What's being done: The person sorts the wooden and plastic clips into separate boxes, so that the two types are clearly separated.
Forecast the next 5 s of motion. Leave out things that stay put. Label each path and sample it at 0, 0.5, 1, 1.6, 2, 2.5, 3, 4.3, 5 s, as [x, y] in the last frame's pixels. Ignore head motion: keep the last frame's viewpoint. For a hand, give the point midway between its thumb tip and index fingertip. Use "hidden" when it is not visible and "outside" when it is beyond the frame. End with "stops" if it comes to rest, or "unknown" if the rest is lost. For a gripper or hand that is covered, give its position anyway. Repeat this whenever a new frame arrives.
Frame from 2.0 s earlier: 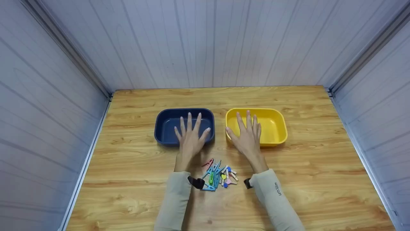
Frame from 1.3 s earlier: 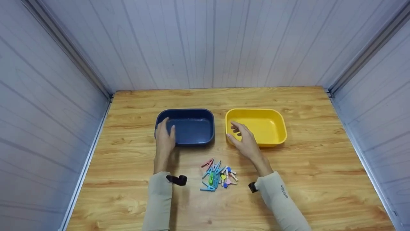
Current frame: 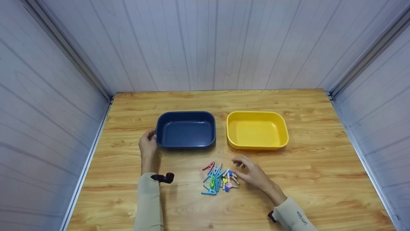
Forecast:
wooden clip with dark blue heart: [233, 174] [233, 174] [233, 174] [233, 169] [231, 162] [226, 156] [217, 145] [199, 128] [197, 123]
right hand: [230, 165] [232, 173] [233, 174] [233, 169] [232, 161] [227, 155] [217, 144] [200, 127] [197, 123]

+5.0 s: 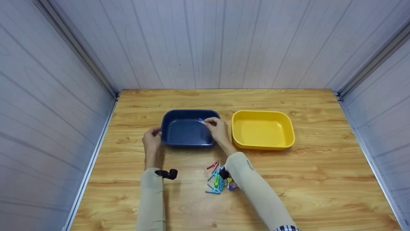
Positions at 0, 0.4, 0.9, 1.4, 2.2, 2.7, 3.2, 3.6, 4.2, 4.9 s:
wooden clip with dark blue heart: [202, 122] [204, 136] stops
right hand: [203, 121] [204, 120] [207, 122] [207, 127] [221, 132] [234, 138] [237, 153] [236, 162] [233, 171] [232, 173]

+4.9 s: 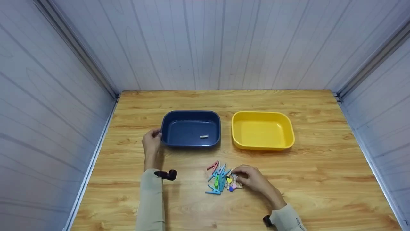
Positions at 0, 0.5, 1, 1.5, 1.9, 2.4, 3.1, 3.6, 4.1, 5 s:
wooden clip with red heart: [238, 180] [238, 178] [238, 175] [238, 170] [238, 166] [235, 160] [227, 152] [221, 147] [214, 139] [205, 129]
right hand: [232, 174] [233, 175] [235, 173] [236, 169] [236, 164] [234, 158] [226, 150] [219, 143] [211, 135] [202, 126]

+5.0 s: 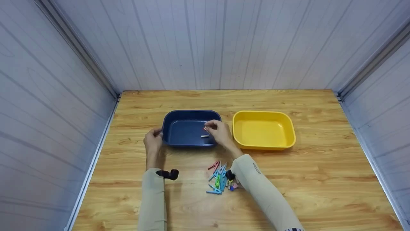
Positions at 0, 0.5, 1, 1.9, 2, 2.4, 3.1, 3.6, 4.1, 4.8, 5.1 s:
right hand: [203, 126] [201, 125] [201, 123] [206, 128] [207, 128] [211, 134] [223, 144] [228, 151] [230, 158] [232, 167] [232, 170]

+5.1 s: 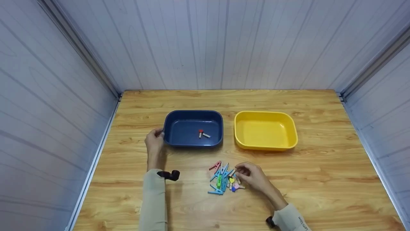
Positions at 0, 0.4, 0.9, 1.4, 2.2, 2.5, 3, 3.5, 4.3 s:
wooden clip with light blue heart: [238, 179] [238, 179] [236, 176] [237, 172] [236, 167] [236, 166] [235, 160] [230, 153] [220, 140]
right hand: [234, 170] [233, 172] [233, 172] [234, 168] [233, 165] [233, 162] [232, 157] [228, 150] [220, 136]

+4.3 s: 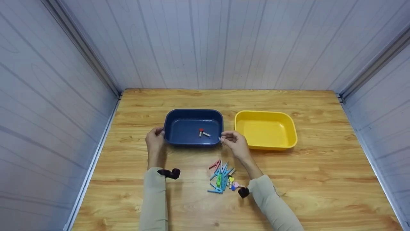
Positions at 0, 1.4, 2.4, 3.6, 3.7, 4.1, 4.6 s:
wooden clip with light blue heart: [221, 139] [208, 130] [206, 137] stops
right hand: [220, 135] [206, 127] [208, 125] [215, 136] [217, 138] [224, 144] [229, 152]

